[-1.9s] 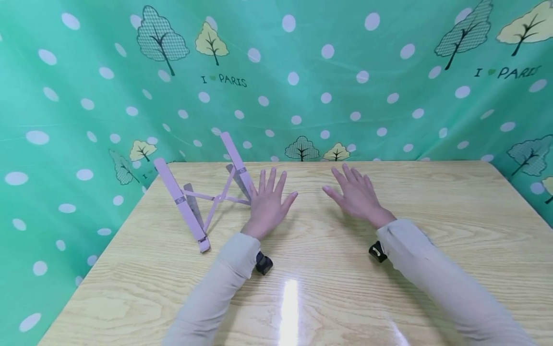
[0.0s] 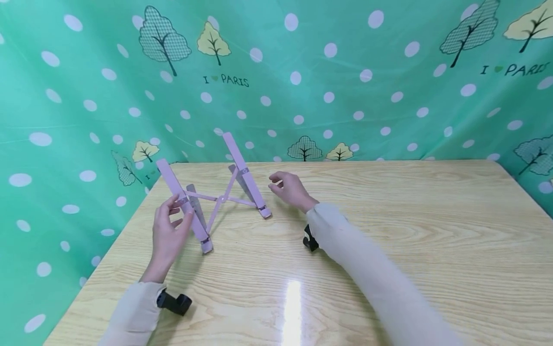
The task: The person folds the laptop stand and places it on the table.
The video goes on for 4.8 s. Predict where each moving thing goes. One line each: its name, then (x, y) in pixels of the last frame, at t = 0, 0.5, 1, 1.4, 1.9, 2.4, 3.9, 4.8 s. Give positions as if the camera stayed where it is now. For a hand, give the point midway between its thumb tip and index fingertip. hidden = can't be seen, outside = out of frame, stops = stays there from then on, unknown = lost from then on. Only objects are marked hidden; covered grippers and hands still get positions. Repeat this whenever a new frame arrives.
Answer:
lilac folding laptop stand: (221, 199) (221, 199) (221, 200) (221, 199) (224, 199) (240, 198) (326, 196) (337, 197)
left hand: (177, 204) (166, 208) (180, 214) (186, 218) (188, 217) (205, 213) (287, 201) (298, 201)
right hand: (266, 182) (254, 182) (250, 189) (252, 190) (255, 193) (272, 197) (362, 207) (375, 209)

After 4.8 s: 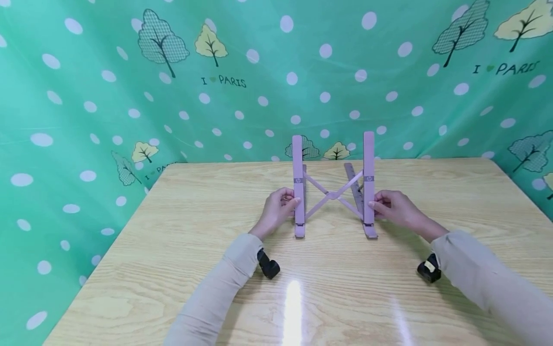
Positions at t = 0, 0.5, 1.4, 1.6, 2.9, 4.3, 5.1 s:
left hand: (295, 199) (296, 199) (307, 201) (307, 202) (316, 201) (328, 200) (320, 205)
right hand: (370, 207) (369, 204) (362, 206) (361, 206) (346, 207) (338, 205) (348, 150)

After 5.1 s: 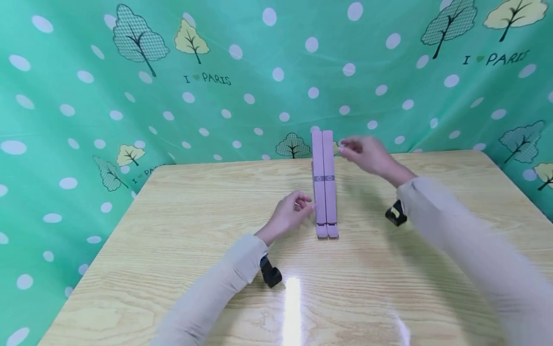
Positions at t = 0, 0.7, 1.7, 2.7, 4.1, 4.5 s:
lilac folding laptop stand: (324, 184) (324, 184) (329, 185) (343, 192) (355, 202) (355, 202)
left hand: (311, 204) (318, 239) (318, 240) (301, 231) (302, 226) (302, 226)
right hand: (337, 147) (317, 132) (326, 134) (362, 148) (386, 166) (386, 165)

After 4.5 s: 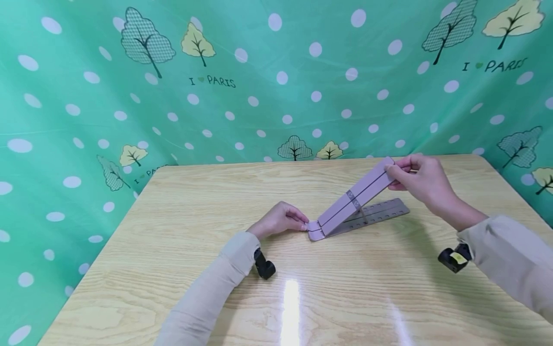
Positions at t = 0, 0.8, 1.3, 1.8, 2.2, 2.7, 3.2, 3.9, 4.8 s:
lilac folding laptop stand: (357, 204) (356, 204) (354, 203) (355, 203) (352, 202) (351, 203) (349, 206) (345, 211) (341, 214)
left hand: (304, 227) (306, 229) (308, 233) (309, 232) (304, 225) (302, 218) (300, 210) (299, 200) (300, 194)
right hand: (388, 167) (400, 170) (395, 203) (395, 206) (394, 210) (402, 224) (402, 237) (392, 257) (381, 264)

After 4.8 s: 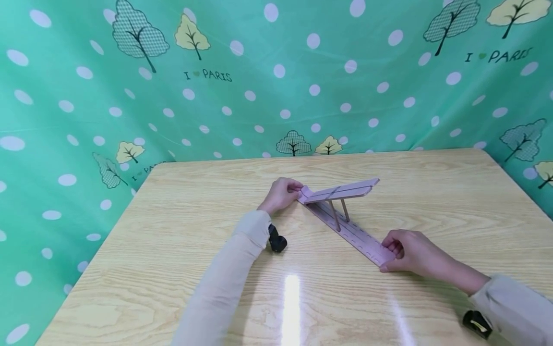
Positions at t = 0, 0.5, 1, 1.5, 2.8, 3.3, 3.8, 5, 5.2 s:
lilac folding laptop stand: (340, 210) (336, 212) (330, 215) (327, 217) stops
left hand: (299, 191) (302, 186) (305, 184) (306, 183) (307, 180) (300, 187) (309, 203) (312, 207) (313, 205)
right hand: (381, 261) (370, 269) (358, 277) (349, 280) (341, 280) (339, 227) (330, 212) stops

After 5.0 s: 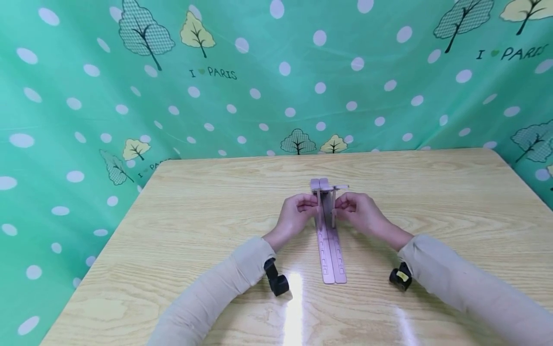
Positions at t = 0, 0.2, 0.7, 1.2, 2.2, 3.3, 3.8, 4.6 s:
left hand: (317, 207) (318, 205) (317, 209) (314, 207) (314, 215) (315, 218) (316, 225) (316, 229)
right hand: (334, 211) (334, 210) (336, 214) (341, 206) (342, 218) (338, 222) (337, 230) (335, 235)

